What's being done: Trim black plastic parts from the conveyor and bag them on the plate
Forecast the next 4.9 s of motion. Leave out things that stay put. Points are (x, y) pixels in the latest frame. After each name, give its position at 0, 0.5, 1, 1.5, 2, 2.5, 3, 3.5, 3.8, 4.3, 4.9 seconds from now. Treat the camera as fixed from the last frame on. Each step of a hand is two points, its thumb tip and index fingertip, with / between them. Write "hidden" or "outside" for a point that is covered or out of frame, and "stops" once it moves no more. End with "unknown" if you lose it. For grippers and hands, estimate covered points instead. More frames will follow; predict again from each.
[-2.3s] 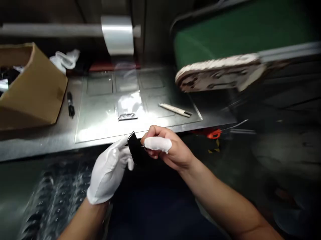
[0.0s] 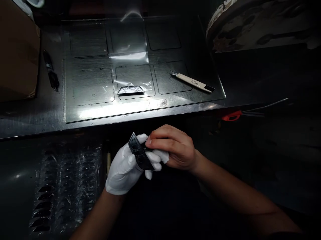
glossy black plastic part: (140, 153) (155, 166) (158, 153) (156, 153) (155, 157) (155, 159) (155, 161) (155, 158) (155, 158) (154, 159) (153, 145)
left hand: (133, 154)/(147, 137) (165, 167)/(171, 152) (163, 160)/(164, 153) (159, 160)/(165, 156) (160, 161)/(164, 156) (160, 161)/(165, 153) (161, 164)/(166, 150) (159, 164)/(163, 157) (159, 163)/(162, 156) (158, 162)/(161, 157) (155, 160)/(172, 155)
right hand: (151, 154)/(144, 146) (162, 154)/(154, 146) (159, 149)/(154, 143) (159, 148)/(153, 142) (160, 150)/(153, 143) (160, 150)/(154, 143) (169, 143)/(161, 141) (155, 139)/(159, 136) (157, 141)/(160, 137) (160, 141)/(160, 140) (156, 156)/(161, 147)

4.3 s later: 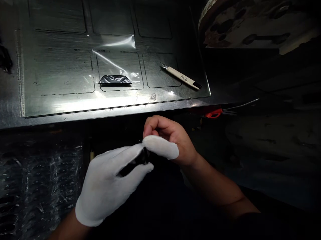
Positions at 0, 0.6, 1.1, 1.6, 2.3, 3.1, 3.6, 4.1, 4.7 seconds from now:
glossy black plastic part: (140, 158) (139, 144) (143, 157) (143, 153) (133, 154) (90, 168) hidden hidden (134, 159)
cream utility knife: (182, 77) (182, 77) (182, 77) (182, 77) (182, 77) (182, 77) (182, 77) (180, 74) (161, 141)
left hand: (145, 161)/(149, 155) (142, 159)/(160, 154) (147, 162)/(147, 163) (148, 161)/(147, 160) (142, 160)/(143, 147) (66, 173)/(108, 141) unknown
right hand: (147, 139)/(147, 138) (142, 157)/(148, 146) (142, 143)/(146, 141) (140, 142)/(145, 139) (143, 152)/(141, 146) (123, 151)/(117, 152) unknown

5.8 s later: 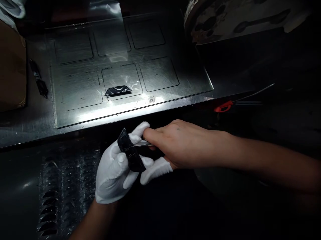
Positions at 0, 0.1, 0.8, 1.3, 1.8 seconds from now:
glossy black plastic part: (131, 151) (131, 151) (133, 147) (133, 143) (141, 151)
cream utility knife: (146, 143) (147, 143) (149, 144) (160, 119) (148, 130)
left hand: (126, 150)/(140, 137) (128, 150)/(140, 138) (129, 144)/(140, 134) (130, 142)/(139, 131) (139, 147)/(147, 138)
right hand: (157, 158)/(146, 143) (156, 158)/(148, 144) (154, 158)/(155, 147) (163, 129)/(151, 125) (163, 129)/(145, 125)

